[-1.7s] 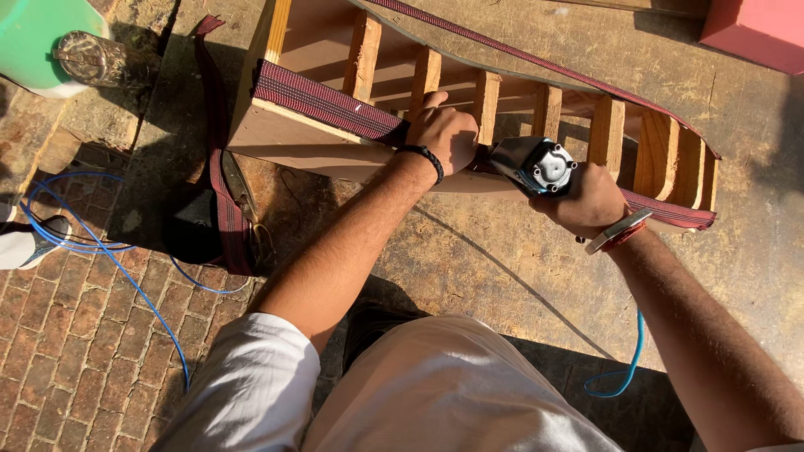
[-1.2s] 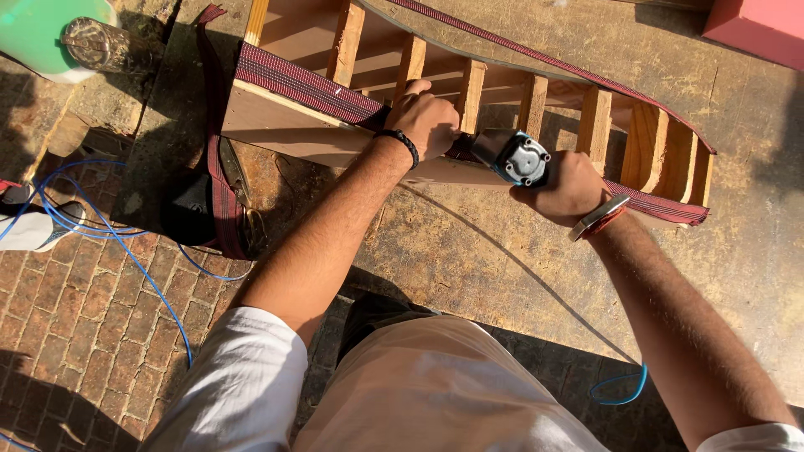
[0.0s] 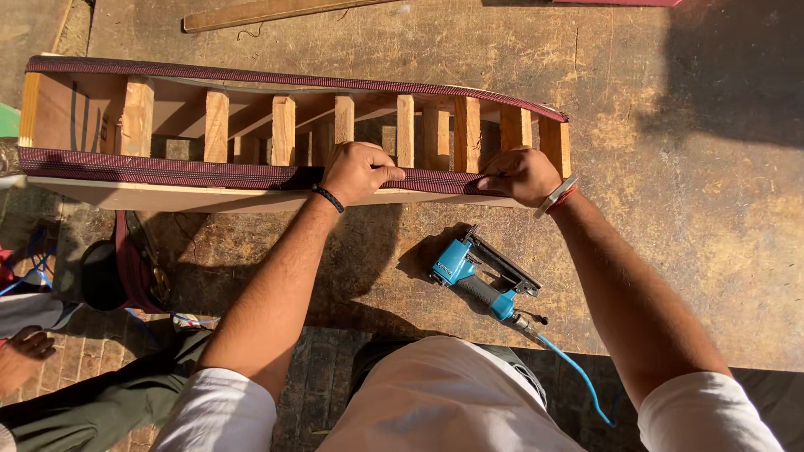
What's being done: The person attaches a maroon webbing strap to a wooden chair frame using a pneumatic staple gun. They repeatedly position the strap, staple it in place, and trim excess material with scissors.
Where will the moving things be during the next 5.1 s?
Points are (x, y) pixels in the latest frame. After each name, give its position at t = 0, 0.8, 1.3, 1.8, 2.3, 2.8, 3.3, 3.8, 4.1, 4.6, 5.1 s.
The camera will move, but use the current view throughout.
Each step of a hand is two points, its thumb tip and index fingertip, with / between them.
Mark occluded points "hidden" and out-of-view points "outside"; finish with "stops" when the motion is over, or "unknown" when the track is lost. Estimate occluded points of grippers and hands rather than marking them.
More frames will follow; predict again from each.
blue pneumatic staple gun: (482, 275) (482, 275) (482, 275) (474, 267) (513, 224) (515, 228) (540, 169) (552, 171) (505, 223) (491, 224) (510, 152)
left hand: (404, 174)/(392, 172) (449, 182)/(430, 174) (451, 171)/(434, 172) (457, 165)/(440, 167) (470, 164)/(451, 168) (469, 170)/(450, 173) (473, 168)/(451, 164) (415, 175)/(400, 174) (444, 171)/(424, 173) (467, 164)/(443, 173) (464, 157)/(444, 169)
right hand: (473, 191)/(478, 182) (462, 179)/(468, 168) (470, 178)/(476, 169) (459, 293)/(477, 265) (528, 255)/(520, 203) (530, 252)/(518, 204) (544, 203)/(551, 186) (557, 206)/(568, 191) (534, 249)/(521, 202) (523, 248)/(512, 206) (532, 191)/(544, 170)

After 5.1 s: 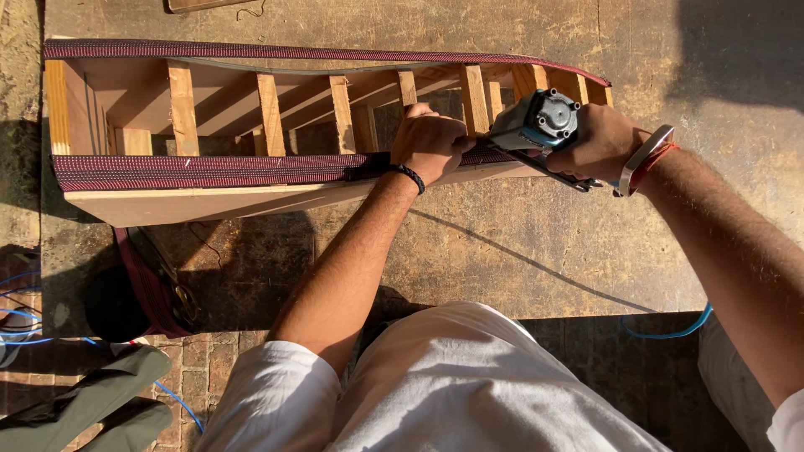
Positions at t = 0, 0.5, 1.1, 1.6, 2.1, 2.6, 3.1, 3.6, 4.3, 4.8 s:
wooden chair frame with maroon webbing: (333, 123) (333, 123) (333, 123) (333, 123) (333, 123) (333, 123) (333, 123) (333, 123) (357, 150) (426, 177)
blue pneumatic staple gun: (543, 128) (564, 184) (553, 208) (528, 206) (526, 213) (539, 202) (564, 158) (573, 187) (593, 195) (558, 172)
left hand: (475, 137)/(454, 151) (434, 146)/(421, 152) (501, 158)/(479, 153) (487, 146)/(468, 152) (486, 148)/(470, 158) (490, 147)/(473, 156) (476, 156)/(475, 153) (472, 124)/(468, 117) (447, 166)/(430, 181) (383, 135)/(377, 103)
right hand: (547, 166)/(554, 145) (553, 216)/(565, 201) (552, 231)/(553, 194) (530, 227)/(521, 183) (518, 231)/(523, 190) (542, 221)/(536, 185) (552, 190)/(550, 174) (556, 214)/(548, 195) (571, 221)/(561, 199) (549, 215)/(554, 201)

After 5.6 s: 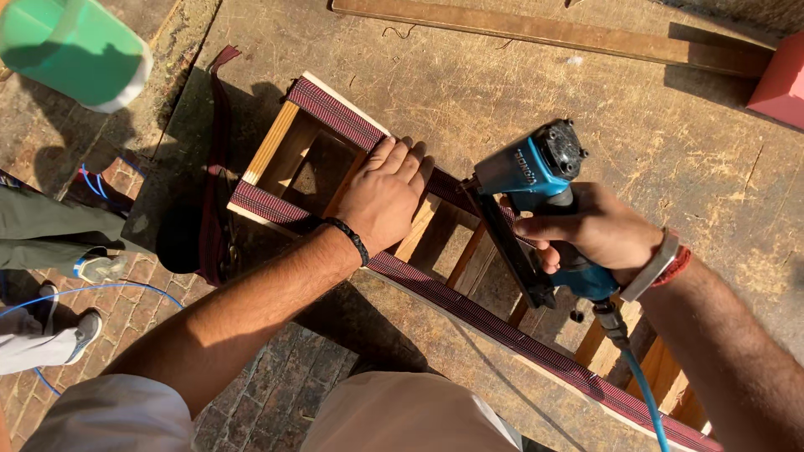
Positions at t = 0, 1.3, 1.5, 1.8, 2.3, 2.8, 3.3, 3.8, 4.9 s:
wooden chair frame with maroon webbing: (471, 270) (478, 261) (480, 254) (464, 256) (460, 255) (465, 254) (479, 248) (469, 253) (460, 269)
blue pneumatic staple gun: (540, 201) (520, 193) (522, 191) (524, 184) (480, 137) (474, 151) (538, 211) (619, 289) (548, 225)
left hand: (409, 195)/(420, 158) (427, 187)/(441, 158) (429, 188)/(440, 160) (370, 168)/(387, 128) (363, 171)/(379, 130) (364, 163)/(378, 126) (373, 150)/(385, 113) (458, 230)/(480, 197) (447, 231)/(460, 213)
right hand: (523, 230)/(529, 234) (519, 228)/(533, 234) (524, 229)/(532, 229) (508, 214)/(521, 224) (476, 161)/(453, 164) (471, 183)/(472, 183) (517, 243)/(527, 248) (592, 316)/(608, 329) (542, 250)/(536, 255)

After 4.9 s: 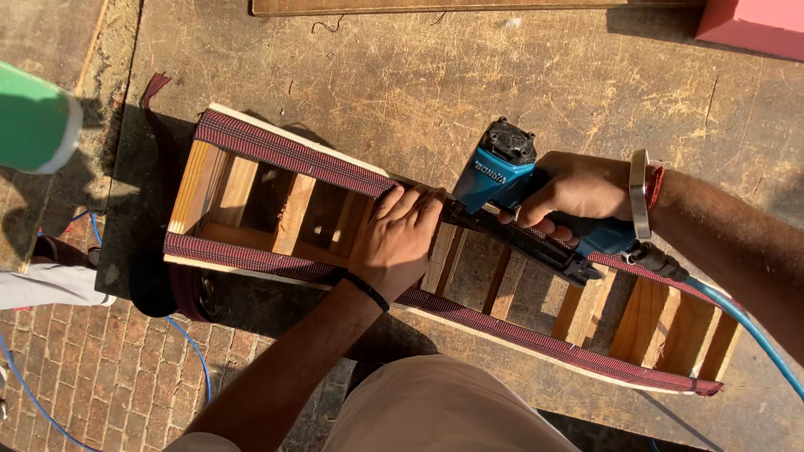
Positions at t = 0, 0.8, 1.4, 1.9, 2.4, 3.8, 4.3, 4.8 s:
wooden chair frame with maroon webbing: (440, 257) (428, 222) (410, 237) (432, 259) (432, 234) (391, 252) (390, 247) (398, 223)
blue pneumatic staple gun: (521, 195) (636, 211) (596, 200) (582, 196) (561, 219) (616, 217) (613, 236) (615, 256)
left hand: (425, 218)/(434, 198) (451, 214)/(468, 181) (454, 218)/(469, 220) (471, 231)/(477, 234) (476, 213)/(484, 210) (503, 245)/(499, 257) (495, 242)/(497, 253) (498, 220)/(512, 217)
right hand: (519, 222)/(515, 226) (608, 245)/(616, 240) (576, 230)/(596, 238) (566, 218)/(590, 226) (573, 250)/(593, 248) (605, 239)/(629, 247) (616, 272)/(646, 276) (613, 292)/(626, 283)

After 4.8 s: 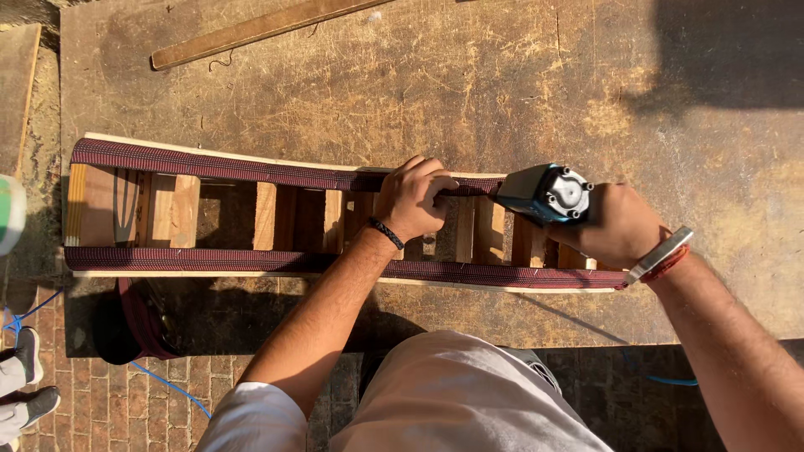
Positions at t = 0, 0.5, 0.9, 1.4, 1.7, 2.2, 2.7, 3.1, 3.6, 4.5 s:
wooden chair frame with maroon webbing: (345, 222) (314, 222) (307, 235) (311, 242) (314, 242) (314, 238) (312, 236) (322, 243) (331, 254) (326, 259)
blue pneumatic staple gun: (550, 198) (589, 248) (582, 254) (578, 168) (563, 162) (572, 188) (593, 198) (615, 186) (601, 185) (599, 171)
left hand: (436, 195)/(447, 188) (462, 181)/(469, 184) (454, 200)/(461, 211) (452, 213)/(460, 225) (453, 215)/(456, 228) (463, 207)/(461, 223) (458, 207)/(458, 212) (500, 226)/(508, 209) (500, 234)/(500, 240) (496, 227)/(499, 224)
right hand: (557, 232)/(568, 221) (572, 272)/(588, 280) (566, 279)/(575, 274) (567, 199)/(576, 196) (552, 191)/(563, 186) (564, 219)/(590, 225) (585, 228)/(589, 222) (609, 216)/(607, 210) (595, 218)/(588, 216) (579, 202)/(562, 209)

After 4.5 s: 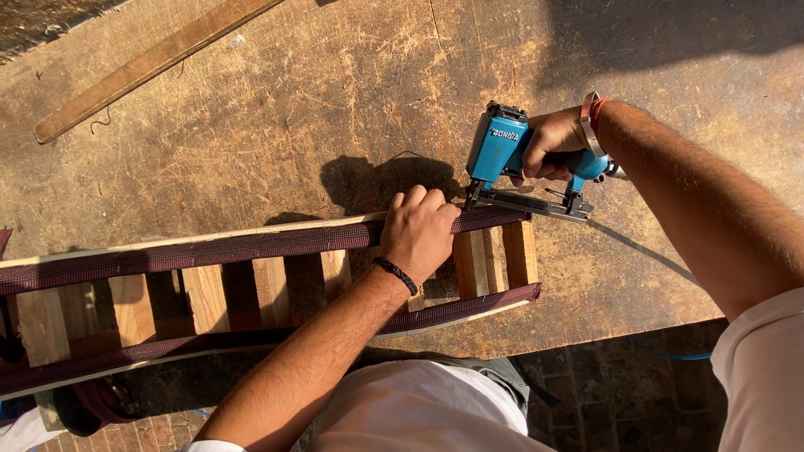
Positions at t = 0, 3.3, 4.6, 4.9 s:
wooden chair frame with maroon webbing: (264, 298) (316, 202) stops
blue pneumatic staple gun: (521, 158) (607, 257) stops
loose maroon webbing strap: (100, 402) (100, 402) (171, 326) (228, 332)
large metal scissors: hidden (169, 331) (256, 299) (137, 327)
right hand: (522, 184)/(510, 191) (305, 310)/(293, 297) (319, 280)/(326, 267) (270, 304)/(273, 295)

